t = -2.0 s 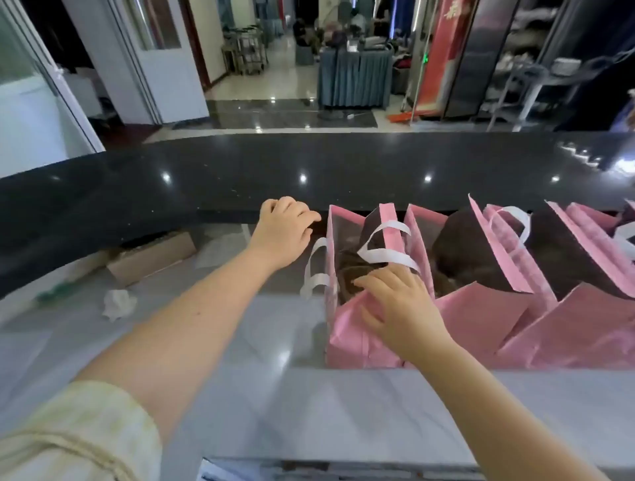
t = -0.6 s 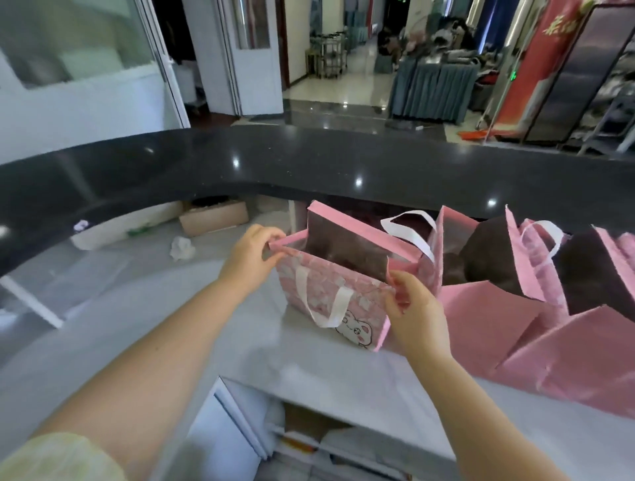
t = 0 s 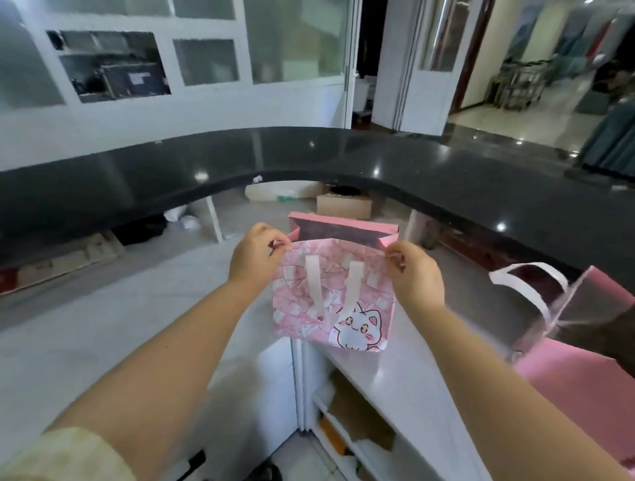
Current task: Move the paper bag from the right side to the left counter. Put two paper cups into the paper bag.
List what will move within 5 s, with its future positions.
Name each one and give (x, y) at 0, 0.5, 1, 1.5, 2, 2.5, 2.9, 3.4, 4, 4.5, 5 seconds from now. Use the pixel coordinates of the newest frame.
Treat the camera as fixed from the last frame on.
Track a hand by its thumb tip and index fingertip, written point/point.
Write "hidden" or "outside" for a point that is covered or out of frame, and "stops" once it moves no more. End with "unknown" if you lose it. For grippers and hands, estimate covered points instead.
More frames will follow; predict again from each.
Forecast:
pink paper bag with cat print: (334, 288) (152, 292) (90, 313) (100, 317) (88, 312) stops
left hand: (286, 248)/(288, 248) (24, 289)/(17, 290) outside outside outside outside unknown
right hand: (393, 262)/(385, 256) (181, 247)/(161, 243) (69, 254)/(56, 255) (14, 258)/(10, 243) outside outside unknown

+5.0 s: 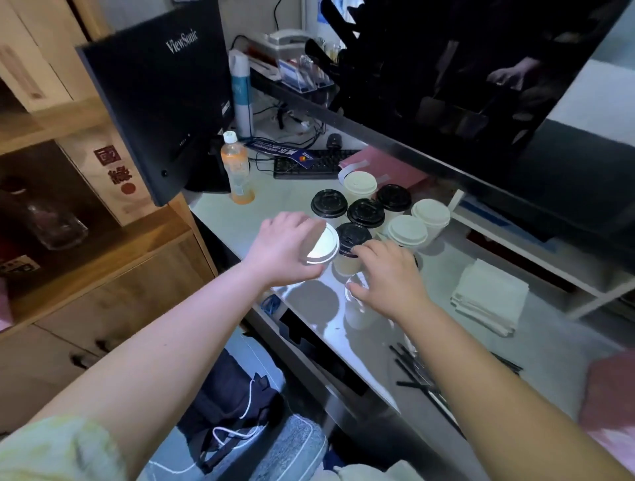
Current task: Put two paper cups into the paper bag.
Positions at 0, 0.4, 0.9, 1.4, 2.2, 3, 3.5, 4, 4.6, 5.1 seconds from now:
pink paper bag with cat print: (610, 407) (610, 407) (610, 407) (610, 407) (610, 407) outside outside outside outside outside
white paper cup with white lid: (319, 245) (441, 214) outside hidden outside outside outside outside stops
left hand: (320, 265)/(321, 221) (429, 238)/(441, 182) outside outside outside outside outside outside outside (559, 346)/(547, 309)
right hand: (349, 283)/(355, 254) (463, 260)/(477, 218) outside outside outside outside outside outside outside (628, 374)/(617, 329)

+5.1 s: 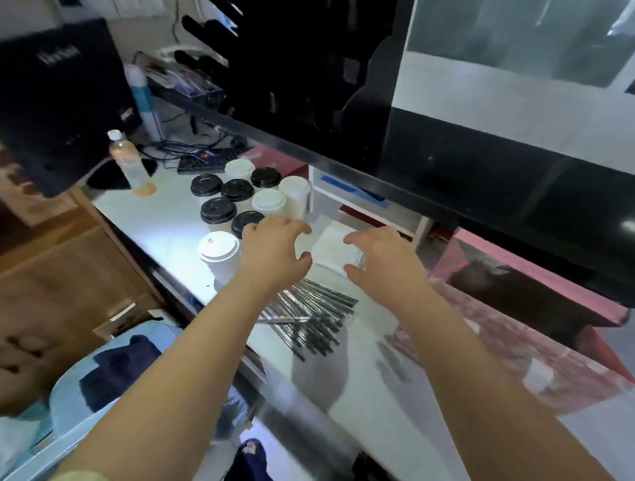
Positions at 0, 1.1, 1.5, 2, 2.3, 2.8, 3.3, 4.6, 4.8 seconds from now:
pink paper bag with cat print: (516, 332) (516, 332) (516, 332) (516, 332) (516, 332) (503, 336) (498, 334) (488, 358) (480, 354)
white paper cup with white lid: (220, 256) (205, 254) (253, 223) (502, 226) (574, 288) (547, 319) (535, 329) (517, 339) (517, 339)
left hand: (308, 252)/(308, 229) (172, 251)/(178, 234) (225, 195)/(231, 173) (445, 216)/(459, 191) (502, 281)/(511, 271) (480, 341)/(527, 258) (477, 355)/(531, 264) (488, 366)/(531, 270) (497, 336)/(529, 259)
right hand: (344, 262)/(344, 234) (208, 265)/(200, 232) (258, 238)/(248, 197) (499, 241)/(507, 168) (555, 300)/(587, 231) (525, 332)/(554, 277) (531, 346)/(550, 298) (479, 340)/(513, 313) (486, 332)/(508, 296)

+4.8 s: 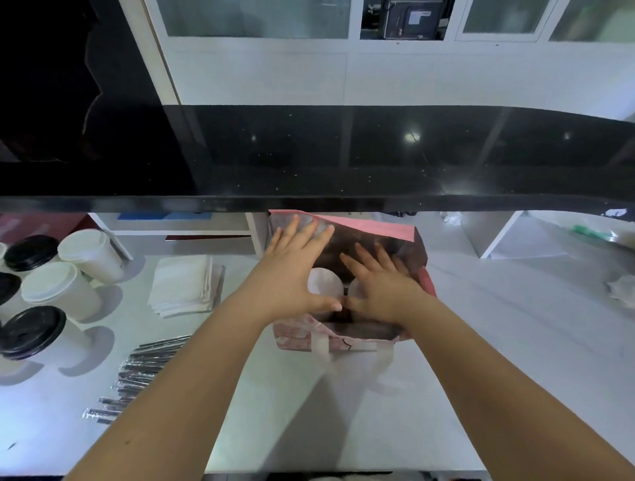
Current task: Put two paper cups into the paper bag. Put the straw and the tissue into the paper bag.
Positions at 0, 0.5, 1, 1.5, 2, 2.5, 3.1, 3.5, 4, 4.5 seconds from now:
pink paper bag with cat print: (347, 309) (347, 291) stops
wrapped black straws: hidden hidden hidden (153, 405) (153, 405) (148, 395) (148, 376) (153, 208) (307, 192) (330, 244)
left hand: (342, 299)/(332, 219) (279, 244)/(281, 221) (149, 304)/(149, 281) (114, 369)/(124, 347) (117, 362)/(127, 341) (109, 362)/(118, 340) (89, 341)/(96, 318) (117, 243)/(124, 221) (297, 239)/(301, 227) (304, 256)/(309, 210)
right hand: (338, 294)/(341, 251) (310, 249)/(304, 228) (181, 303)/(170, 285) (182, 342)/(177, 337) (185, 334)/(183, 337) (166, 379)/(168, 373) (166, 369)/(178, 364) (193, 229)/(183, 239) (327, 222)/(314, 222) (347, 255)/(341, 249)

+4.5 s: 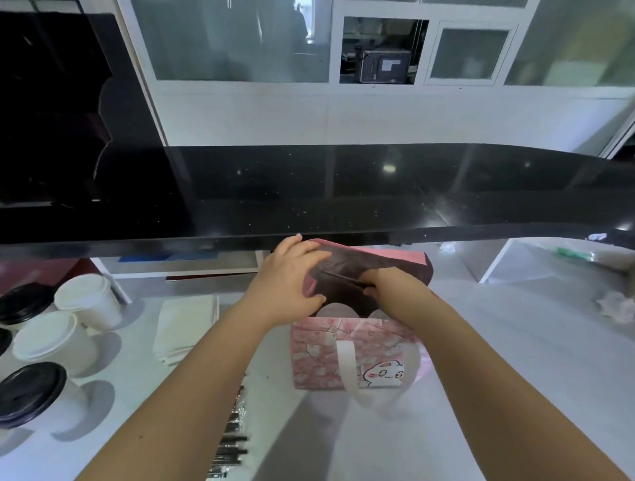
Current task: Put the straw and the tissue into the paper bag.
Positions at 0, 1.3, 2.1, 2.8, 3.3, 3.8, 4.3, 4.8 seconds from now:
wrapped black straws: (347, 280) hidden hidden hidden (341, 321) stops
white tissue: (186, 325) (186, 325) (186, 325) (179, 324) (165, 315) (162, 260) (345, 261) (347, 277)
left hand: (326, 294)/(328, 248) (139, 365)/(141, 343) (151, 327)/(154, 312) (154, 331)/(158, 313) (136, 323)/(139, 302) (119, 263)/(125, 236) (298, 257)/(304, 236) (325, 289)/(328, 254)
right hand: (364, 290)/(357, 283) (197, 349)/(191, 338) (191, 307)/(192, 295) (195, 312)/(187, 298) (184, 310)/(180, 306) (187, 245)/(178, 242) (358, 246)/(354, 238) (360, 273)/(353, 263)

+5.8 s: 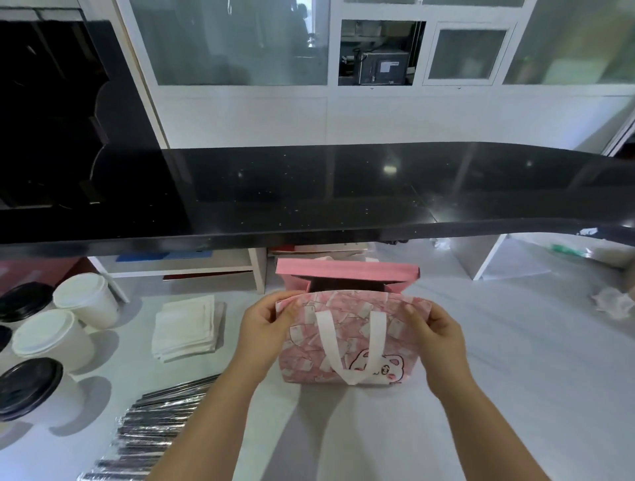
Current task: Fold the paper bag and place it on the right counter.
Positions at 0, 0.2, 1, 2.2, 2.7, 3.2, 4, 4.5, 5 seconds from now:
pink paper bag with cat print: (347, 327) (331, 349) (331, 348) (335, 353) (336, 355) (331, 346) (330, 347) (330, 355) (328, 352)
left hand: (301, 299)/(305, 289) (280, 311)/(284, 303) (255, 313)/(260, 302) (263, 253)/(253, 238) (278, 328)/(279, 314) (261, 308)/(266, 307) (264, 307)/(268, 300) (323, 303)/(326, 300) (290, 299)/(287, 301)
right hand: (403, 307)/(398, 307) (389, 316)/(384, 321) (398, 303)/(394, 303) (395, 253)/(400, 251) (395, 330)/(383, 326) (384, 309)/(376, 300) (392, 313)/(381, 300) (330, 311)/(328, 305) (357, 309)/(357, 312)

